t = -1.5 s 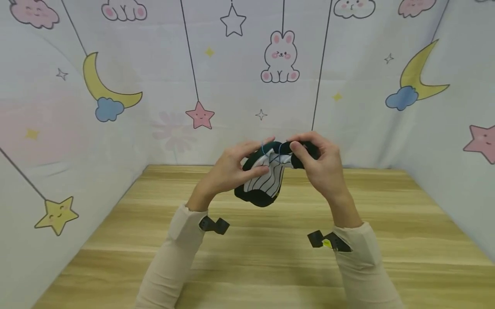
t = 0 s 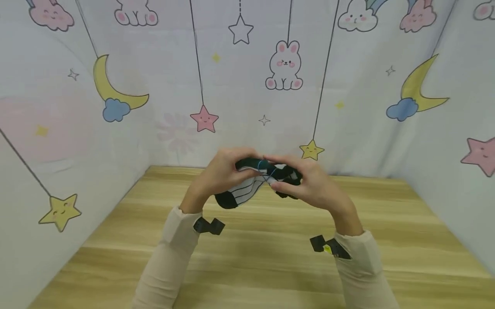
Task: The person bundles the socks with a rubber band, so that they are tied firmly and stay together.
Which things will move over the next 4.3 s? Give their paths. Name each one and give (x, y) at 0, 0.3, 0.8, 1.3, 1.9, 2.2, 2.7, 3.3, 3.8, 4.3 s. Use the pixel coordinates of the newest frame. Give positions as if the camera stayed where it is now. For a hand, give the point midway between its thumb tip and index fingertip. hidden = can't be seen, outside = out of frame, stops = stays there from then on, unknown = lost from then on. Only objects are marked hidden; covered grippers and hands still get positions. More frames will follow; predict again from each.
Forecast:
bundle of striped and green socks: (254, 179) (251, 185) (248, 186) (256, 189) (264, 189) (265, 196) (265, 207) (262, 219) stops
blue rubber band: (267, 170) (268, 175) (268, 179) (274, 176) (286, 177) (286, 187) (284, 201) (281, 215) stops
left hand: (258, 167) (257, 168) (255, 168) (259, 179) (251, 175) (252, 185) (253, 194) (251, 205) (250, 211) (256, 206)
right hand: (265, 170) (262, 175) (263, 180) (273, 174) (285, 173) (285, 180) (282, 194) (281, 207) (283, 210) (286, 208)

